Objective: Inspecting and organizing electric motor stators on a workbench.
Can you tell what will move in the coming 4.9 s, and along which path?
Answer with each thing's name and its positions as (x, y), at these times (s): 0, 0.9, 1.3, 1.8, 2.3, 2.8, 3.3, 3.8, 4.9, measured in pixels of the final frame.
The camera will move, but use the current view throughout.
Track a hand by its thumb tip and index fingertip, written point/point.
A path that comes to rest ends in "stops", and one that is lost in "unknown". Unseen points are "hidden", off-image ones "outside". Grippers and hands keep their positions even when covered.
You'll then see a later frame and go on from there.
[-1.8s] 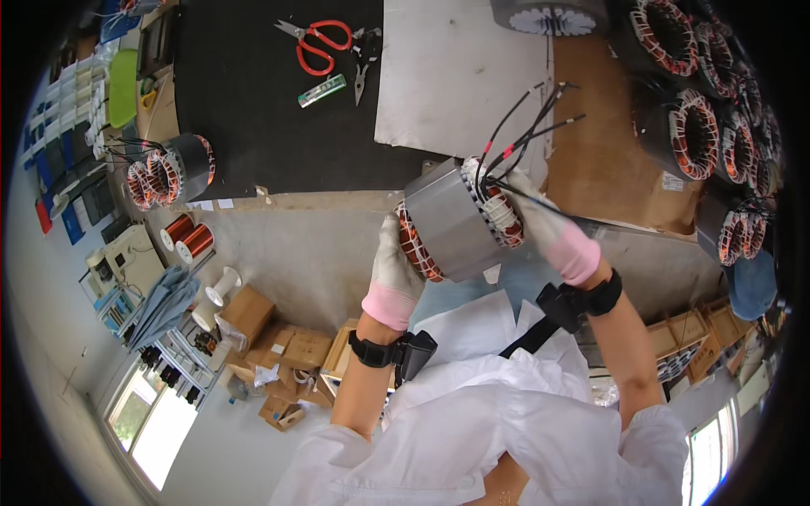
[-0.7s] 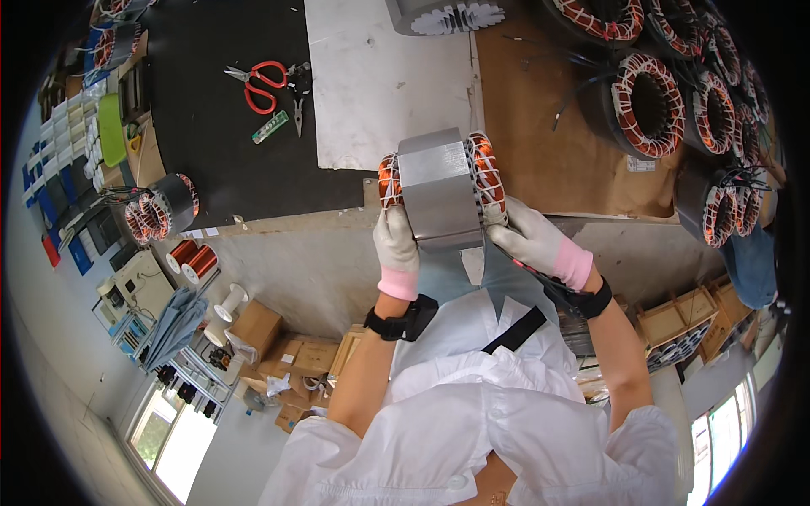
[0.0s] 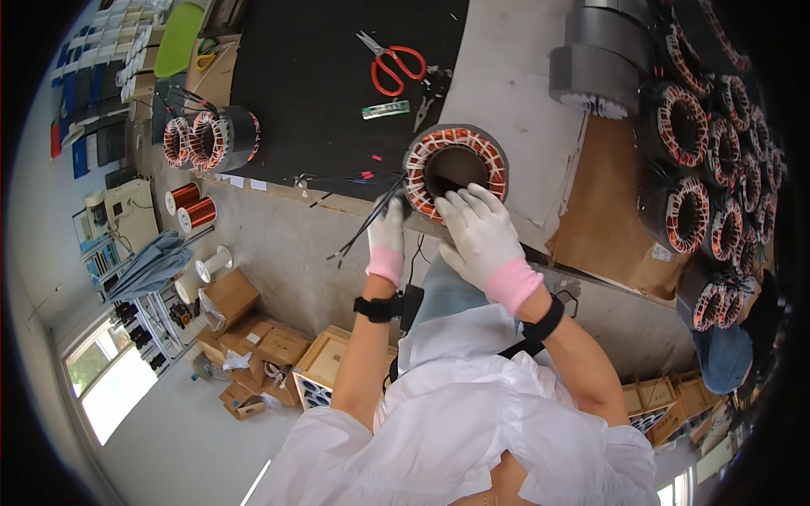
gray stator with copper windings and black leads: (456, 172) (405, 178) (319, 176) (332, 168) (335, 170) (340, 177) (343, 180) (348, 186) (323, 164)
left hand: (399, 202)/(405, 191) (380, 195)/(371, 171) (290, 188)/(296, 169) (364, 206)/(341, 192) (373, 212)/(348, 200) (375, 223)/(351, 212) (381, 221)/(347, 214) (382, 229)/(350, 226) (346, 187)/(317, 172)
right hand: (446, 239)/(447, 202) (473, 159)/(452, 156) (375, 183)/(374, 169) (548, 245)/(540, 243) (509, 186)/(502, 177) (481, 93)/(478, 86) (489, 95)/(489, 88) (489, 98)/(488, 90) (680, 222)/(688, 227)

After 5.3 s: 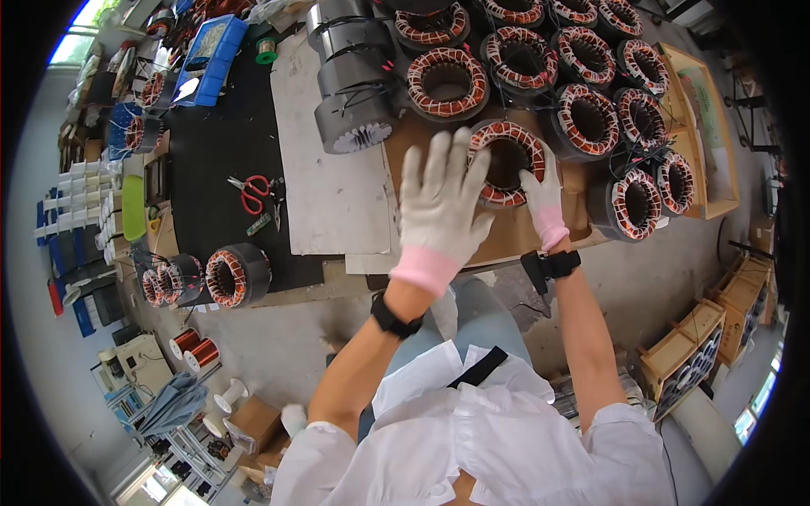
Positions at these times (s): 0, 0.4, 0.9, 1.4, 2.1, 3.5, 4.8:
gray stator with copper windings and black leads: (505, 164) (456, 191) (396, 200) (410, 191) (426, 225) (403, 235) (394, 241)
left hand: (486, 214)/(479, 152) (447, 272)/(448, 272) (424, 280)/(417, 269) (352, 272)/(363, 251) (359, 302)/(365, 289) (375, 335)/(374, 326) (355, 324)/(358, 313)
right hand: (526, 171)/(536, 141) (482, 205)/(466, 182) (371, 262)/(361, 233) (444, 230)/(439, 231) (462, 262)/(465, 249) (452, 272)/(438, 252) (449, 258)/(432, 241)

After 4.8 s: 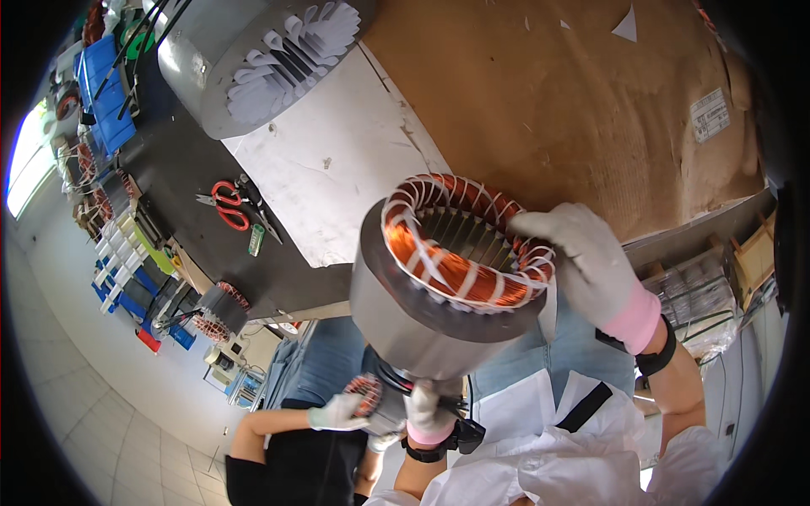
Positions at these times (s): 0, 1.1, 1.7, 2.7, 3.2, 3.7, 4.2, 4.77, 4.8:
gray stator with copper windings and black leads: (451, 276) (421, 287) (363, 274) (503, 232) (497, 230) (488, 234) (411, 278) (358, 284) (359, 282)
left hand: (420, 383)/(424, 352) (374, 361)/(389, 338) (342, 339)/(335, 319) (472, 303)/(479, 292) (455, 324)/(437, 305) (511, 347)/(497, 326) (441, 340)/(423, 315) (322, 344)/(323, 316) (326, 348)/(328, 318)
right hand: (559, 246)/(526, 226) (514, 308)/(501, 288) (435, 302)/(432, 273) (490, 322)/(502, 319) (650, 242)/(647, 232) (576, 208)/(561, 181) (478, 304)/(467, 268) (421, 296)/(426, 254) (424, 295)/(430, 261)

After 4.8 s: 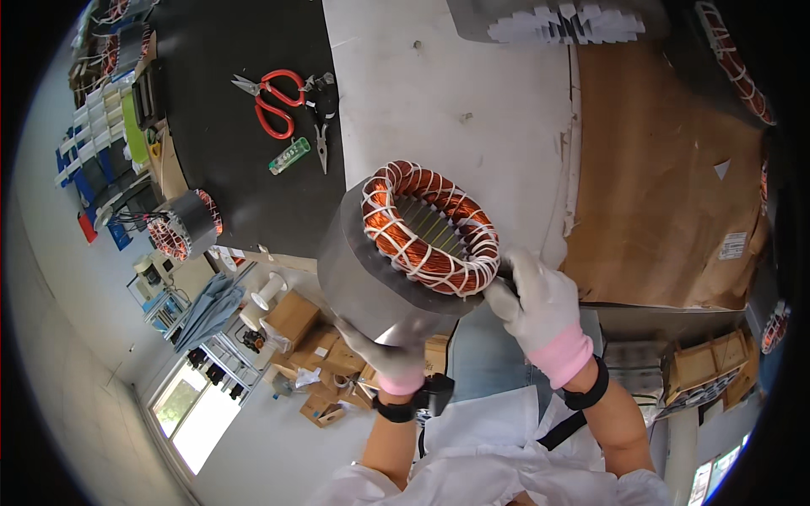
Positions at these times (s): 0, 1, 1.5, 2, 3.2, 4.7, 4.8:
gray stator with copper windings and black leads: (408, 253) (448, 292) (422, 269) (406, 257) (406, 257) (448, 300) (444, 298)
left hand: (340, 316)/(339, 279) (353, 335)/(368, 299) (328, 293)/(346, 265) (328, 345)/(345, 290) (342, 346)/(326, 306) (351, 377)/(373, 326) unknown
right hand: (487, 292)/(503, 261) (522, 388)/(557, 316) (480, 355)/(499, 273) (471, 317)/(482, 256) (493, 135)/(494, 138) (558, 301)/(579, 279) (558, 325)/(579, 305)

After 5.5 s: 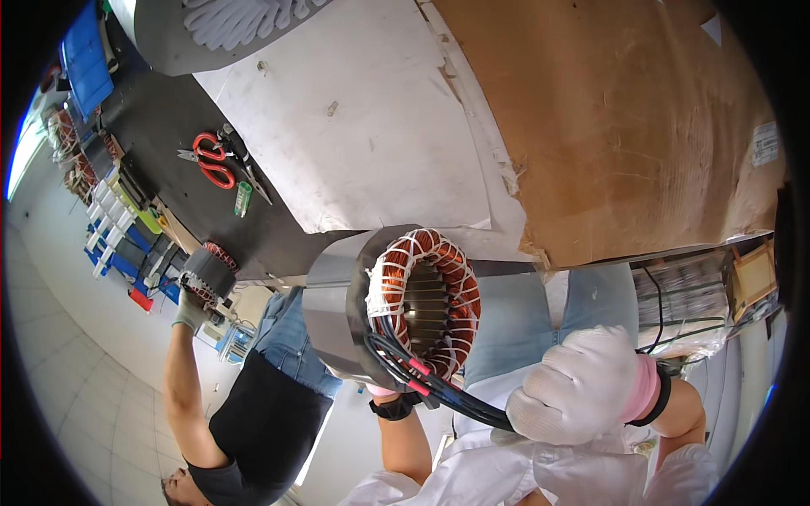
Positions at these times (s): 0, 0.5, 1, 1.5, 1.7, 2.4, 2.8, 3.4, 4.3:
gray stator with copper windings and black leads: (392, 307) (389, 308) (344, 305) (334, 319) (342, 299) (373, 259) (562, 278) (588, 289) (553, 288)
right hand: (536, 402)/(548, 401) (533, 404)/(543, 401) (574, 298)/(576, 295) (611, 338)/(620, 323) (661, 361)/(672, 342) (444, 154)/(428, 149) (601, 209)/(599, 185) (507, 281)/(520, 219) (733, 335)/(736, 323)

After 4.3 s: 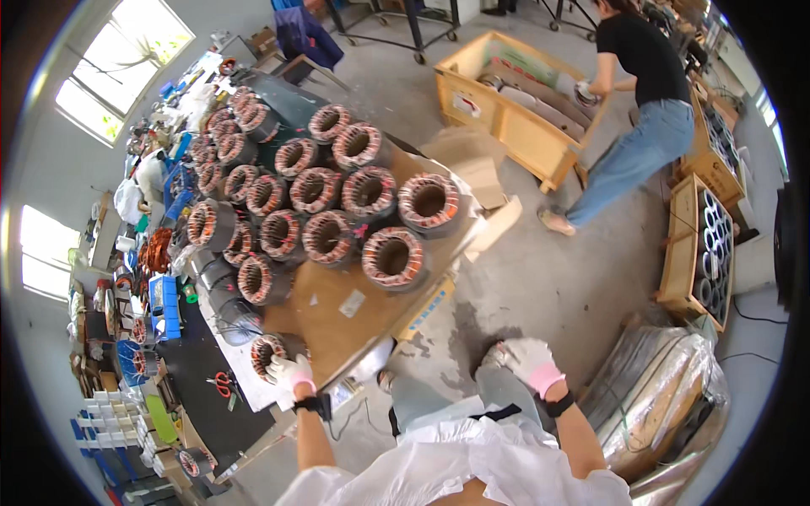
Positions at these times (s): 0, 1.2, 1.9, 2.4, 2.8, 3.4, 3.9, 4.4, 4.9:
left hand: (303, 358)/(275, 356) (411, 354)/(389, 360) (560, 234)/(556, 244) (536, 165)/(534, 175) (513, 140)/(512, 151) (484, 135)/(481, 144) (407, 84)/(410, 92) (351, 92)/(352, 99) unknown
right hand: (506, 358)/(508, 352) (515, 149)/(511, 148) (501, 105)/(497, 108) (432, 63)/(429, 66) (385, 45)/(382, 48) (331, 42)/(328, 45) (320, 35)/(318, 37) (275, 38)/(274, 40) (250, 47)/(249, 49)

